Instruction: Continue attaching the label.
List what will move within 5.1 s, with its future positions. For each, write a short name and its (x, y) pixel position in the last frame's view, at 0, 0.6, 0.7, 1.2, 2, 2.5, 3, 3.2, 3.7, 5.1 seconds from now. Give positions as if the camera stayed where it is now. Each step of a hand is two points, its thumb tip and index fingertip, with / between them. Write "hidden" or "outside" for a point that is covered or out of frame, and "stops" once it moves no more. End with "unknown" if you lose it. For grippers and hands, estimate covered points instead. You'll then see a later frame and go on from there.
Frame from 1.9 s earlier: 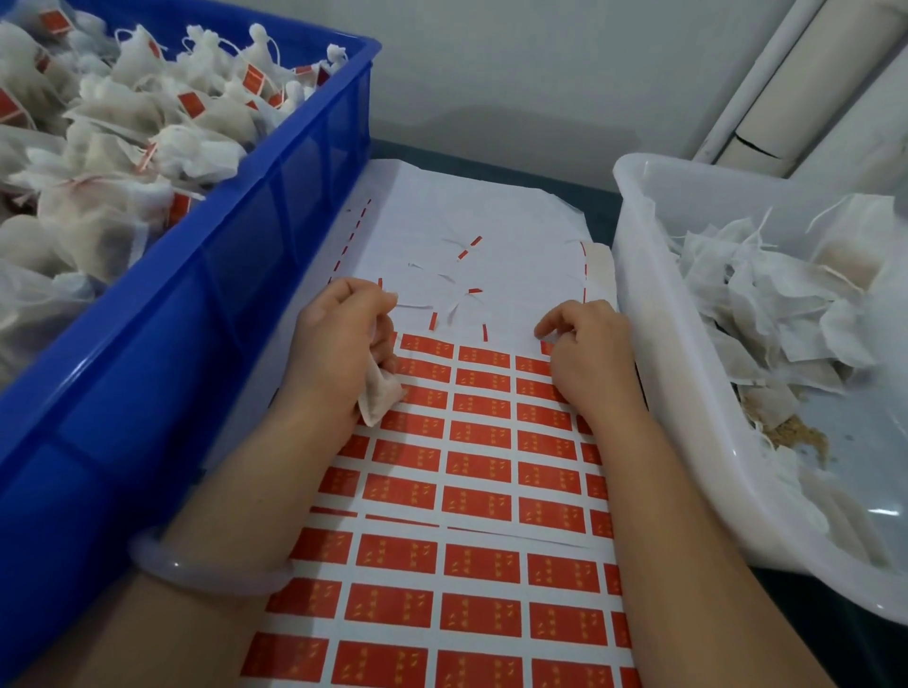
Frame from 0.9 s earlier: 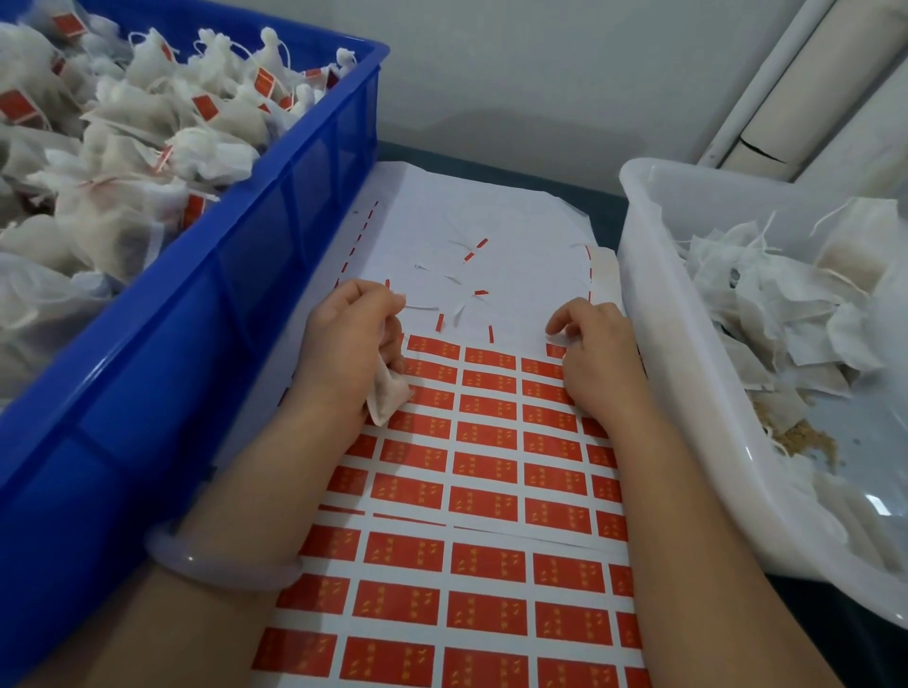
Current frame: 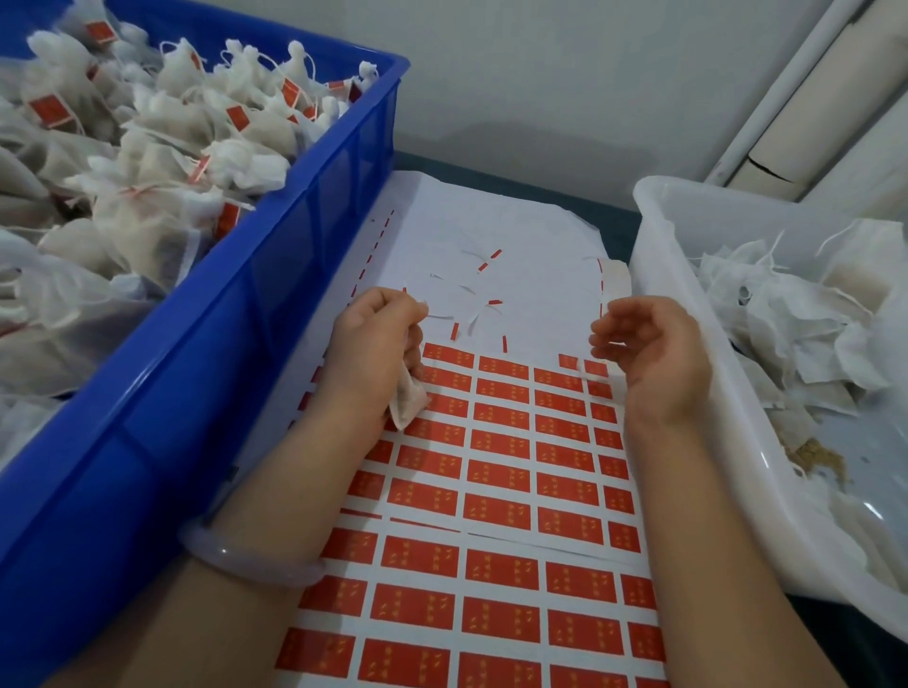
white drawstring tea bag: (407, 399) (407, 399) (407, 399) (408, 401) (411, 398) (413, 397) (413, 397) (414, 395) hidden (457, 400)
red sticker label: (582, 365) (563, 366) (558, 365) (565, 365) (580, 366) (587, 370) (595, 364) (590, 355) (592, 369) (558, 301)
left hand: (412, 295)/(416, 312) (412, 295)/(419, 311) (411, 296)/(418, 313) (412, 294)/(418, 313) (413, 293)/(421, 309) (417, 296)/(425, 312) (417, 299)/(425, 315) (418, 297)/(425, 316) (496, 360)/(501, 357) (495, 316)/(465, 305)
right hand: (645, 301)/(602, 306) (545, 340)/(559, 345) (545, 337)/(559, 346) (543, 339)/(561, 340) (573, 325)/(571, 327) (578, 336)/(595, 317) (597, 315)/(623, 297) (594, 316)/(621, 295) (602, 323)/(614, 301) (561, 307)/(616, 274)

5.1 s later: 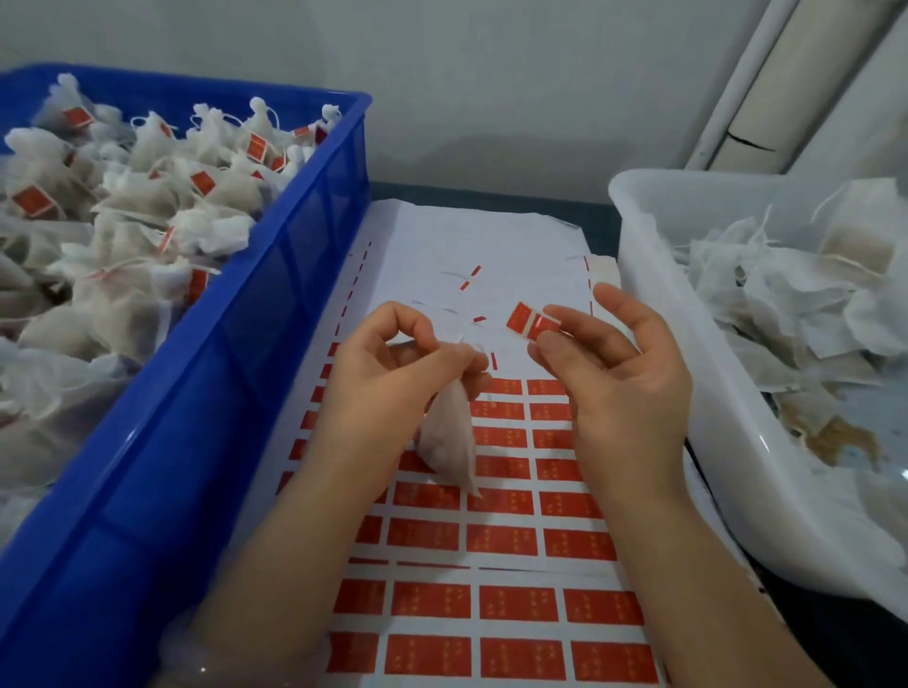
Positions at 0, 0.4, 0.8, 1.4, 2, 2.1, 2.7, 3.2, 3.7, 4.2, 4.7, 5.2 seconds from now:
white drawstring tea bag: (448, 433) (452, 434) (473, 455) (482, 464) (485, 467) (485, 467) (487, 462) stops
red sticker label: (532, 322) (554, 328) (506, 356) (507, 357) (505, 356) (506, 356) (507, 354) stops
left hand: (475, 342)/(444, 335) (464, 352)/(491, 344) (494, 383)/(508, 313) (510, 410)/(528, 319) (517, 416)/(533, 318) (517, 417)/(534, 318) (509, 361)/(506, 323) (501, 351)/(497, 334) (501, 354)/(506, 318) stops
right hand: (541, 324)/(591, 283) (570, 329)/(586, 291) (513, 357)/(540, 300) (509, 359)/(551, 301) (523, 362)/(554, 298) (522, 363)/(555, 298) (522, 359)/(546, 300) (527, 356)/(550, 296) (519, 362)/(541, 301) (521, 352)/(558, 296) (519, 350)/(561, 298) (510, 362)/(505, 332)

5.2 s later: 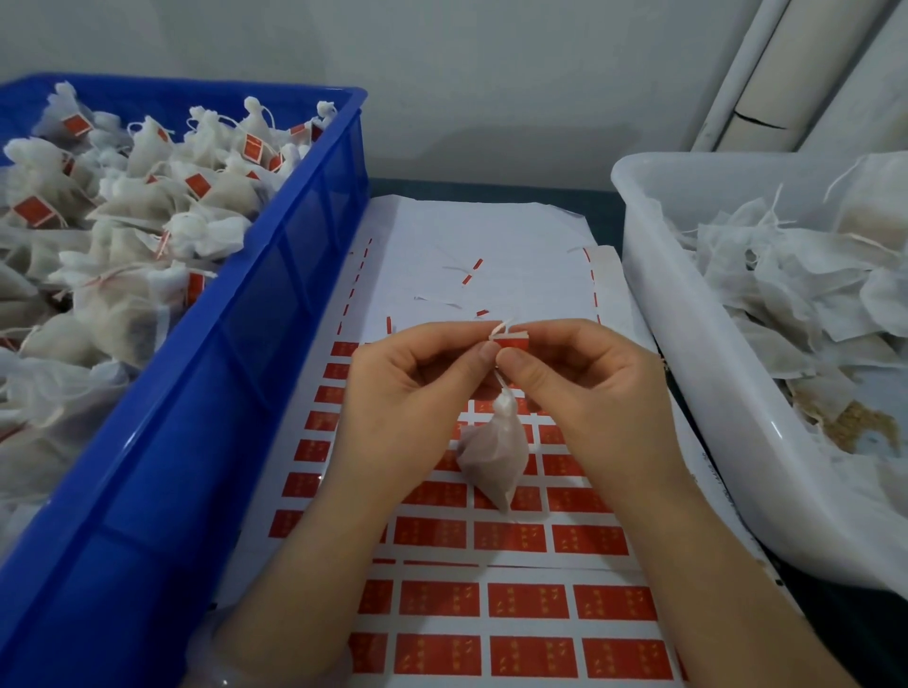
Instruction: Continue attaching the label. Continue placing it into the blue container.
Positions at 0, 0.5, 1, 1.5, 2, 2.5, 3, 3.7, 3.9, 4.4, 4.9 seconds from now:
white drawstring tea bag: (494, 452) (494, 451) (472, 424) (253, 199) stops
red sticker label: (509, 342) (499, 350) (419, 301) (236, 179) hidden hidden hidden hidden hidden hidden hidden
white drawstring tea bag: hidden hidden hidden hidden hidden hidden (783, 373) (824, 360) (852, 287) (484, 377) (457, 386)
left hand: (497, 345)/(511, 315) (497, 347)/(506, 342) (402, 298)/(420, 294) unknown
right hand: (512, 356)/(506, 326) (505, 347)/(507, 347) (434, 382)/(434, 382) (242, 189)/(253, 202) (278, 126)/(266, 113) (740, 396)/(737, 367) (758, 376)/(754, 366) (825, 314)/(822, 303) (872, 213)/(856, 202) (458, 292)/(448, 264) (477, 346)/(469, 342)

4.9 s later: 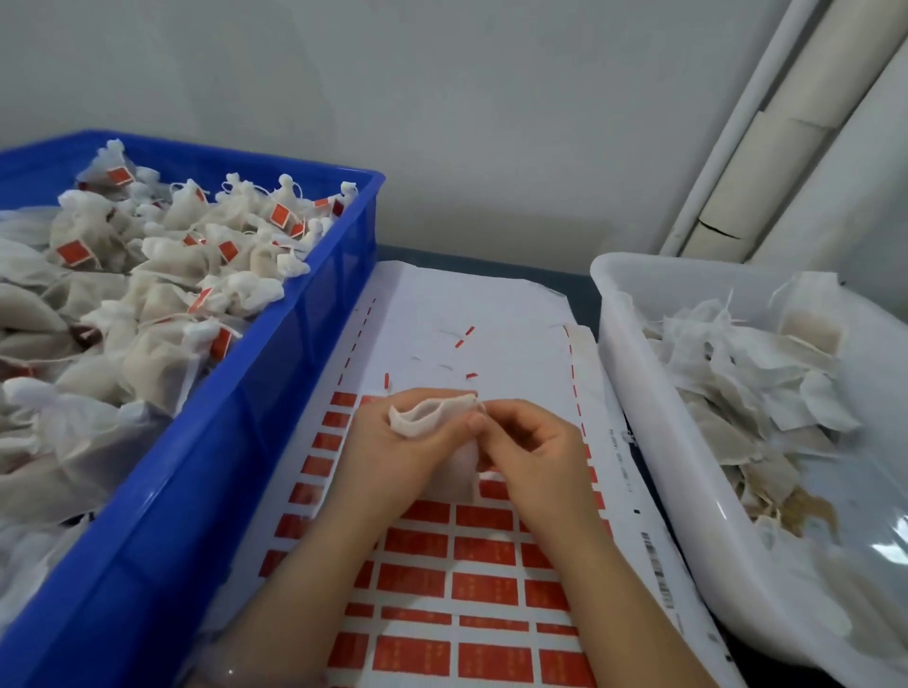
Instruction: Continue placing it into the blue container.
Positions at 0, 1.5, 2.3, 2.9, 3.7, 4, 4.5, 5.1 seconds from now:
white drawstring tea bag: (445, 448) (446, 465) (453, 458) (492, 461) (463, 471) (480, 502) (473, 492) (461, 478)
left hand: (486, 412)/(480, 403) (456, 406)/(455, 419) (471, 403)/(464, 415) (470, 435)/(467, 441) (463, 419)/(473, 425) (491, 444)/(495, 455) (466, 425)/(476, 436) (432, 393)/(437, 405)
right hand: (466, 413)/(460, 409) (560, 370)/(560, 374) (487, 414)/(468, 422) (483, 425)/(473, 427) (473, 424)/(467, 418) (484, 422)/(482, 421) (459, 428)/(448, 413) (468, 435)/(466, 441)

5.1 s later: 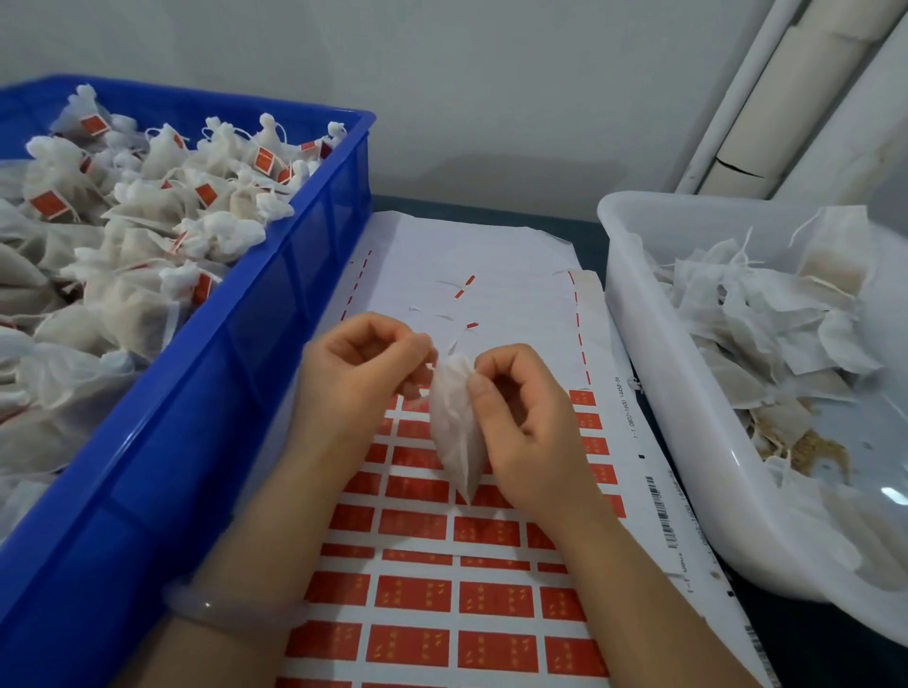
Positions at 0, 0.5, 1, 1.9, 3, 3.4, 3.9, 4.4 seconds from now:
white drawstring tea bag: (458, 423) (466, 422) (436, 425) (469, 412) (479, 403) (460, 421) (478, 469) (465, 422)
left hand: (427, 338)/(432, 349) (468, 370)/(471, 361) (472, 364)/(472, 361) (475, 407)/(492, 384) (468, 373)/(490, 359) (449, 366)/(462, 382) (485, 398)/(491, 418) (464, 364)/(467, 385)
right hand: (464, 378)/(462, 385) (473, 367)/(470, 385) (515, 336)/(493, 339) (461, 419)/(458, 428) (475, 367)/(471, 372) (457, 382)/(451, 373) (472, 372)/(475, 386) (551, 330)/(533, 356)

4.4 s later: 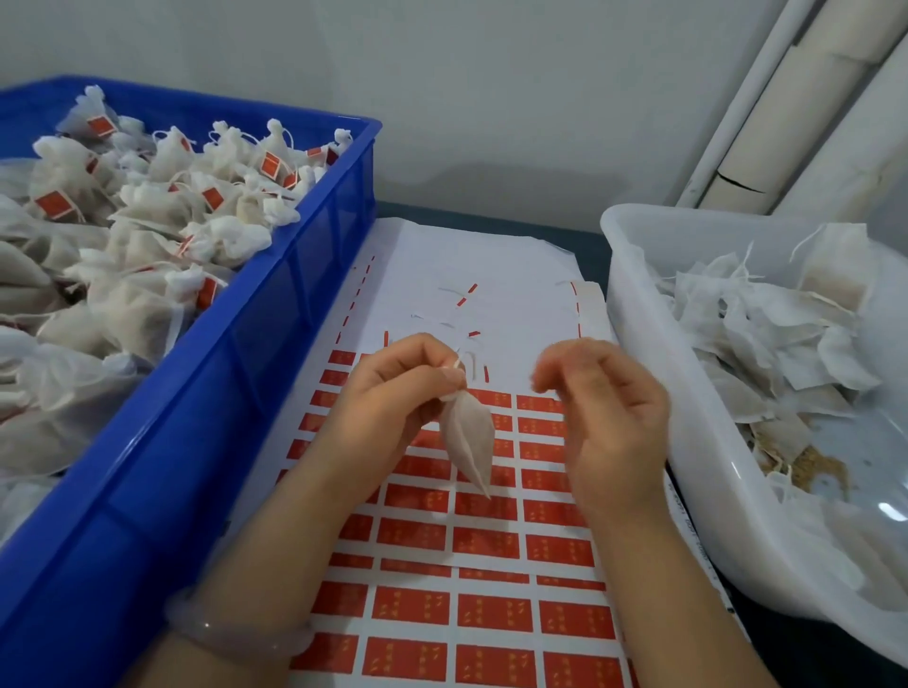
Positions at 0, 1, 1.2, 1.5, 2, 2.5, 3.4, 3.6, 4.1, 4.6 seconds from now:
left hand: (467, 374)/(470, 396) (465, 393)/(473, 382) (464, 387)/(485, 375) (468, 385)/(484, 385) (458, 388)/(487, 392) (456, 388)/(479, 396) (455, 382)/(464, 385) (450, 380)/(460, 380) (463, 387)/(473, 375) (494, 419)/(489, 399)
right hand: (556, 343)/(536, 368) (465, 403)/(468, 405) (471, 395)/(473, 397) (474, 385)/(475, 397) (470, 389)/(458, 377) (460, 393)/(455, 386) (521, 368)/(493, 376) (488, 359)/(486, 351) (468, 380)/(463, 385) (478, 380)/(476, 396)

